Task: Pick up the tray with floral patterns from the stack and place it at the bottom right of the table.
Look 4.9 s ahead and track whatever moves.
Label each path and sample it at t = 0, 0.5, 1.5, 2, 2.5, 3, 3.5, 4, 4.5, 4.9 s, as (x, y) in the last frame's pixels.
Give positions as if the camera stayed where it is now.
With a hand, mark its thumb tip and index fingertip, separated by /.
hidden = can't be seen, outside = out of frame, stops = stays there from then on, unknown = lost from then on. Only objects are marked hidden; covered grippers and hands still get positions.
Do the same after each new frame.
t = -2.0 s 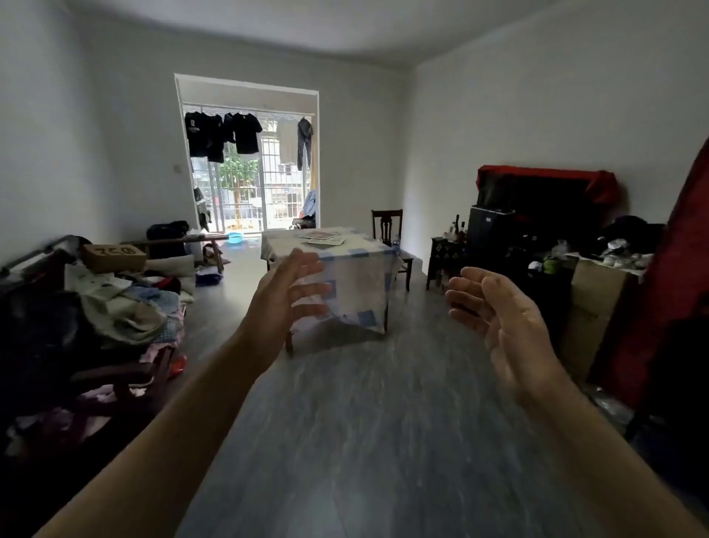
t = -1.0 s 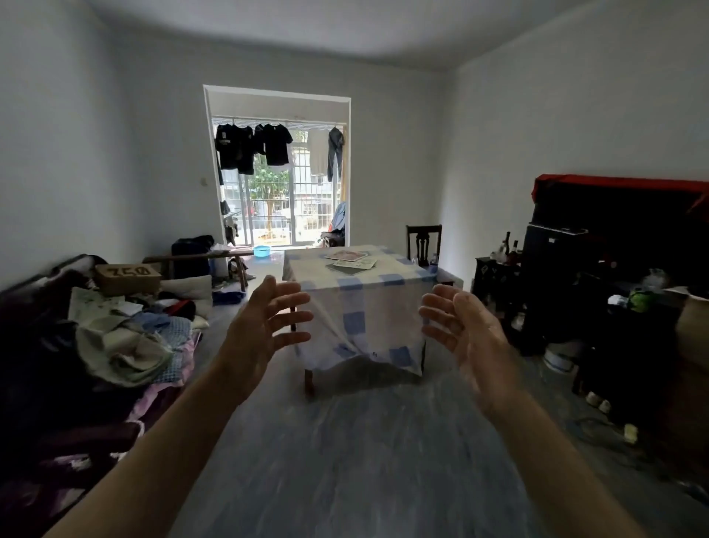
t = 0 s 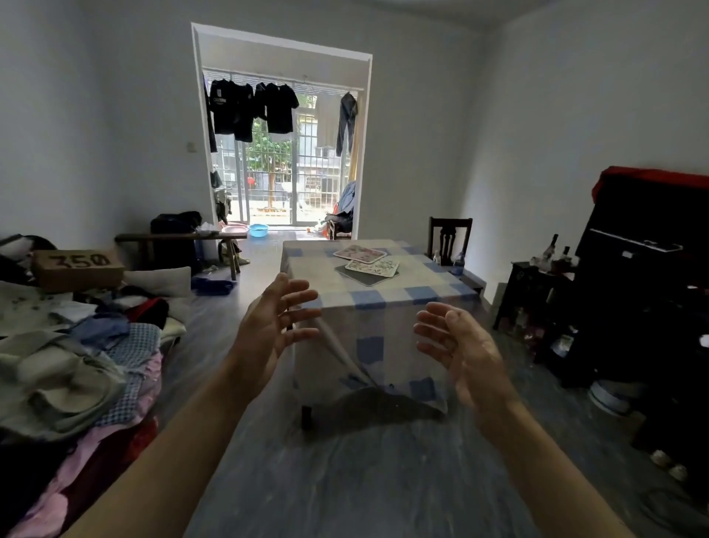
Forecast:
left hand: (285, 277)/(310, 284) (300, 219)/(313, 229) (236, 192)/(245, 199) (249, 186)/(255, 192) (261, 189)/(265, 193) (279, 190)/(282, 194) (309, 189)/(312, 193) (320, 192)/(320, 194) (331, 191)/(331, 195) (348, 191)/(348, 194)
right hand: (448, 316)/(427, 308) (389, 241)/(380, 241) (290, 198)/(289, 201) (289, 194)/(287, 195) (292, 194)/(290, 195) (296, 189)/(297, 194) (322, 192)/(324, 196) (324, 195)/(326, 198) (327, 194)/(331, 198) (339, 194)/(343, 197)

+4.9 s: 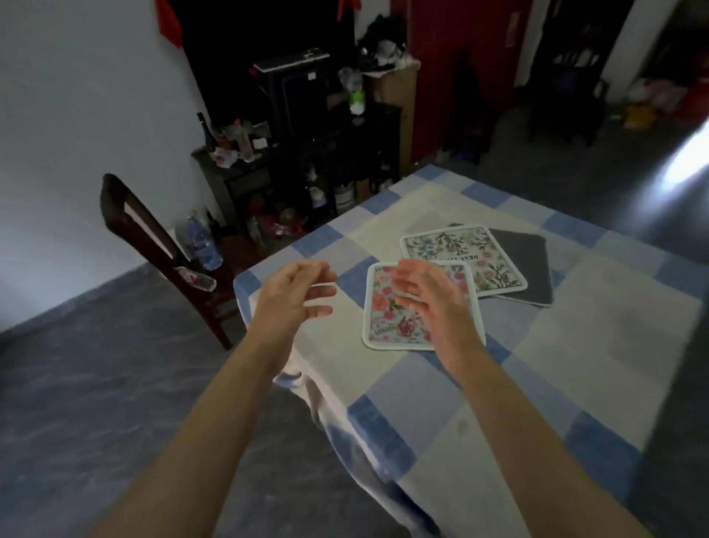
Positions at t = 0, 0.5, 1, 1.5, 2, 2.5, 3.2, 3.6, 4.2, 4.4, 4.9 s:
light blue tray with pink floral pattern: (419, 304) (419, 304) (419, 304) (419, 304) (419, 304) (420, 303) (419, 320) (418, 310) (419, 277) (407, 265) (356, 257)
left hand: (314, 262)/(328, 269) (281, 211)/(299, 220) (358, 201)/(368, 214) (395, 201)/(403, 211) (398, 215)/(404, 223) (409, 240)/(408, 241) (402, 268)/(403, 261) (406, 259)/(410, 255) (417, 234)/(420, 230) (408, 225)/(411, 224) (354, 222)/(357, 221)
right hand: (413, 269)/(397, 268) (386, 235)/(379, 233) (441, 221)/(437, 222) (470, 203)/(463, 203) (457, 218)/(451, 217) (443, 247)/(442, 247) (444, 263)/(443, 262) (458, 266)/(456, 263) (477, 256)/(475, 250) (464, 252)/(465, 248) (406, 258)/(417, 258)

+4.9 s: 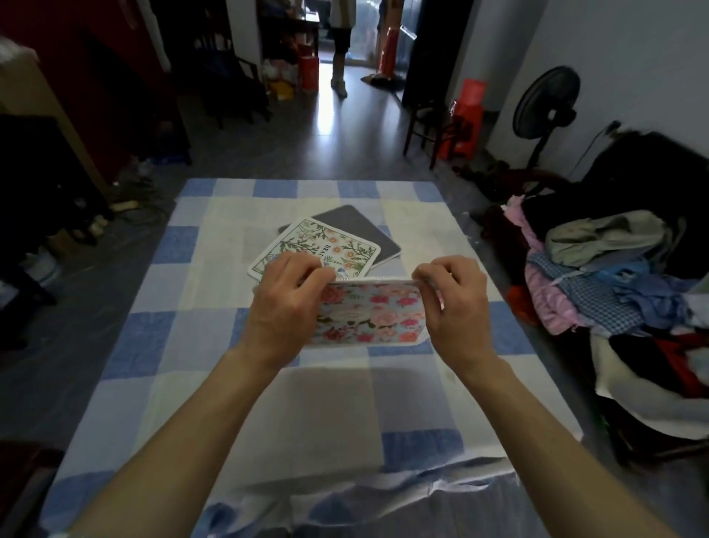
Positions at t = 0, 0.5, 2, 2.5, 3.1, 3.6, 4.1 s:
light blue tray with pink floral pattern: (357, 315) (374, 417) (344, 374) (345, 384) (346, 373) stops
left hand: (328, 280)/(321, 277) (344, 362)/(345, 359) (323, 318)/(324, 309) (325, 362)/(316, 333) (329, 344)/(323, 314) (383, 330)/(389, 313) (390, 328)/(402, 323)
right hand: (415, 280)/(421, 273) (454, 357)/(452, 353) (384, 313)/(383, 306) (371, 358)/(379, 326) (383, 340)/(396, 310) (443, 366)/(461, 343) (415, 370)/(435, 359)

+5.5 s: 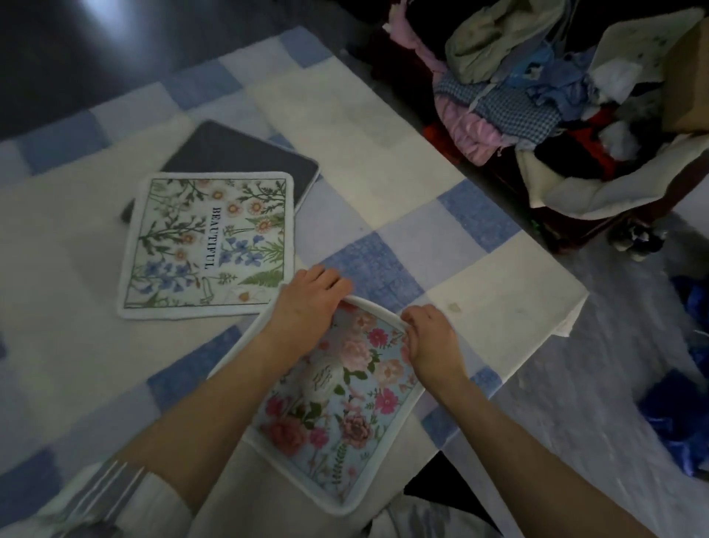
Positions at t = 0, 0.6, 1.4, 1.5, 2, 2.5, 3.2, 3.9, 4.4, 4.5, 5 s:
light blue tray with pink floral pattern: (326, 388) (321, 361) (376, 477) (397, 500) (443, 494) (355, 410) (346, 392) (342, 390) stops
left hand: (332, 296)/(339, 295) (276, 308)/(286, 286) outside outside outside (267, 395)/(271, 390) (258, 360)/(253, 346) (291, 426)/(270, 405) (362, 496)/(326, 465) (376, 510)/(343, 476) (376, 516)/(370, 500)
right hand: (411, 331)/(405, 329) (375, 269)/(368, 270) (477, 397)/(472, 391) (508, 417)/(504, 411) (517, 389)/(511, 398) (360, 302)/(351, 305) (330, 300)/(319, 288) (390, 336)/(378, 308) (440, 410)/(422, 369) (445, 424)/(425, 378) (448, 432)/(436, 419)

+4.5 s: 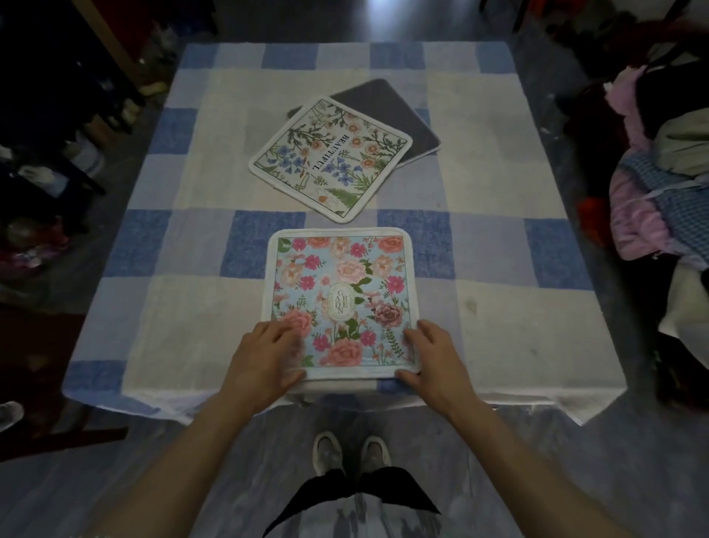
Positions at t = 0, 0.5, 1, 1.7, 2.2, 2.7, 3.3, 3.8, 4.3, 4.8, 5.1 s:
left hand: (304, 379)/(300, 342) (301, 386)/(305, 373) (291, 395)/(298, 375) (301, 398)/(307, 375) (297, 379)/(295, 367) (299, 385)/(298, 375) (301, 376)/(299, 361) (300, 376)/(299, 359) (285, 382)/(283, 359) (286, 375)/(289, 350) (301, 361)/(294, 335)
right hand: (395, 372)/(405, 332) (393, 381)/(391, 365) (390, 373)/(394, 373) (406, 369)/(407, 372) (390, 376)/(392, 377) (393, 381)/(395, 383) (384, 379)/(391, 350) (381, 375)/(390, 345) (381, 374)/(390, 344) (386, 372)/(388, 341) (371, 365)/(381, 323)

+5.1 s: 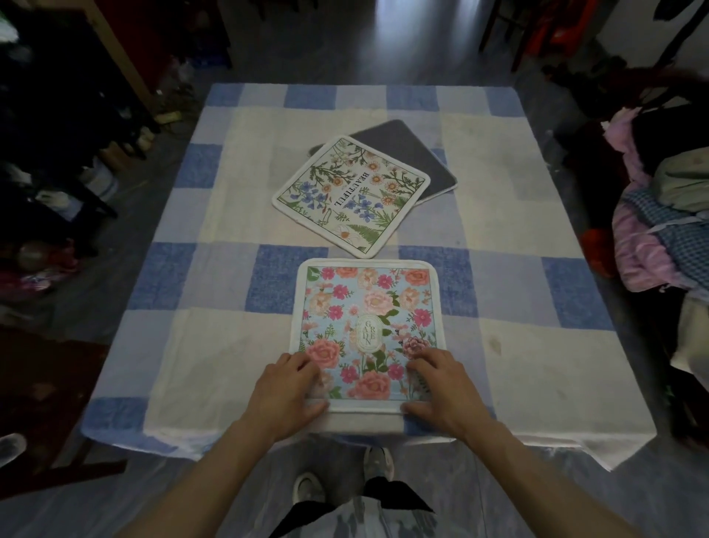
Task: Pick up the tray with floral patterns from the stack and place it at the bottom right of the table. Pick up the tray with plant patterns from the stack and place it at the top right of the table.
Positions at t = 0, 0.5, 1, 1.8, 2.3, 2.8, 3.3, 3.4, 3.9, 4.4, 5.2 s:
left hand: (329, 402)/(320, 374) (260, 323)/(252, 302) (117, 285)/(116, 291) (124, 256)/(132, 266) (113, 205)/(129, 215) (157, 153)/(167, 168) (194, 107)/(202, 121) (195, 102)/(204, 117) (245, 87)/(243, 94) (308, 91)/(308, 95) (387, 138)/(389, 138)
right hand: (399, 407)/(407, 363) (345, 358)/(364, 325) (231, 359)/(251, 335) (193, 348)/(215, 335) (145, 291)/(158, 282) (154, 263)/(154, 251) (182, 191)/(188, 184) (197, 187)/(210, 186) (251, 170)/(267, 170) (283, 169)/(297, 175) (353, 189)/(363, 201)

